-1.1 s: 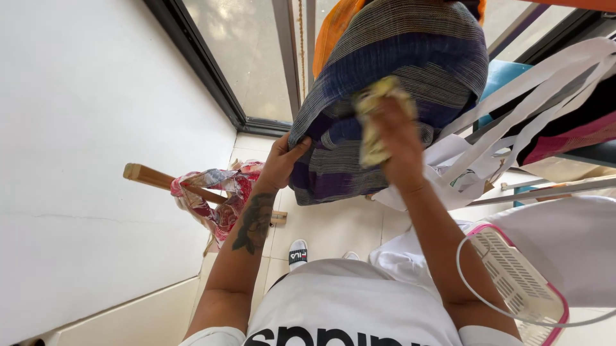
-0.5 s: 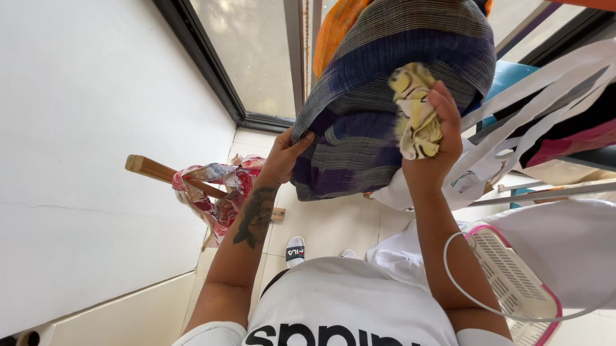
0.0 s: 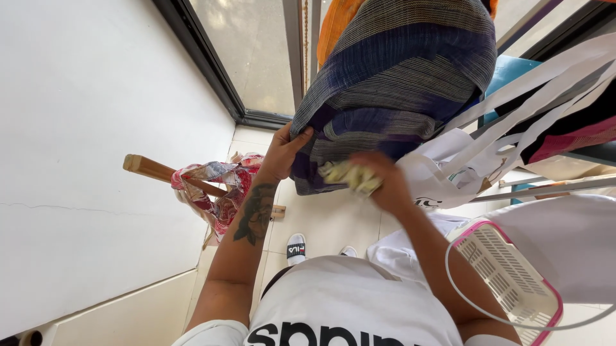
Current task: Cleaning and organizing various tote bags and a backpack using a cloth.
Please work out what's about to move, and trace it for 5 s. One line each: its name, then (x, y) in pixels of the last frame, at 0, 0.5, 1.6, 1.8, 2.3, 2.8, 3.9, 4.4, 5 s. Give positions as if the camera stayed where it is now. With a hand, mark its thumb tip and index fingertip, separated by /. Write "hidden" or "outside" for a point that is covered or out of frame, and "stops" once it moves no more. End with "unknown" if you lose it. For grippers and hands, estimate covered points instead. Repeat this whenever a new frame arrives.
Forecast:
yellow patterned cloth: (350, 176) (348, 162) (367, 165) (333, 169) (391, 178) (359, 158) (390, 74) (507, 57) (483, 55)
blue and gray striped backpack: (393, 86) (386, 84) (391, 80) (394, 82) (387, 91) (389, 83) (403, 75) (401, 73) (396, 69)
left hand: (312, 129)/(313, 126) (311, 127)/(312, 124) (310, 147)/(296, 128) (298, 142)/(293, 129) (286, 137)/(287, 128) (293, 144)/(293, 137) (330, 120)/(311, 95) (317, 115)/(312, 107) (328, 104)/(310, 70)
right hand: (359, 184)/(350, 166) (349, 173)/(342, 150) (372, 159)/(375, 144) (330, 172)/(332, 159) (403, 180)/(404, 169) (381, 165)/(367, 136) (384, 101)/(388, 78) (508, 63)/(545, 40) (466, 59)/(508, 38)

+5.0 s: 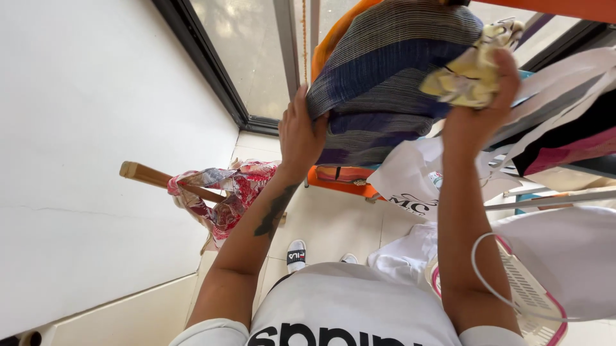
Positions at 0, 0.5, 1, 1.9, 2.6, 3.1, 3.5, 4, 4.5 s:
yellow patterned cloth: (472, 69) (457, 84) (396, 131) (437, 124) (452, 185) (451, 204) (392, 188) (414, 145) (443, 105)
blue and gray striped backpack: (390, 82) (391, 82) (397, 84) (395, 83) (390, 100) (391, 107) (389, 91) (374, 101) (352, 111)
left hand: (324, 117)/(305, 85) (313, 107)/(317, 65) (316, 105)/(316, 67) (315, 104)/(311, 67) (419, 180)/(416, 150) (423, 209)/(420, 171) (392, 154)/(386, 139) (384, 172)/(385, 135) (333, 136)/(340, 127)
right hand: (456, 73)/(495, 54) (452, 100)/(477, 70) (410, 148)/(396, 130) (454, 120)/(477, 91) (469, 187)/(459, 152) (459, 209)/(449, 169) (394, 193)/(390, 164) (408, 138)/(416, 113) (449, 127)/(471, 103)

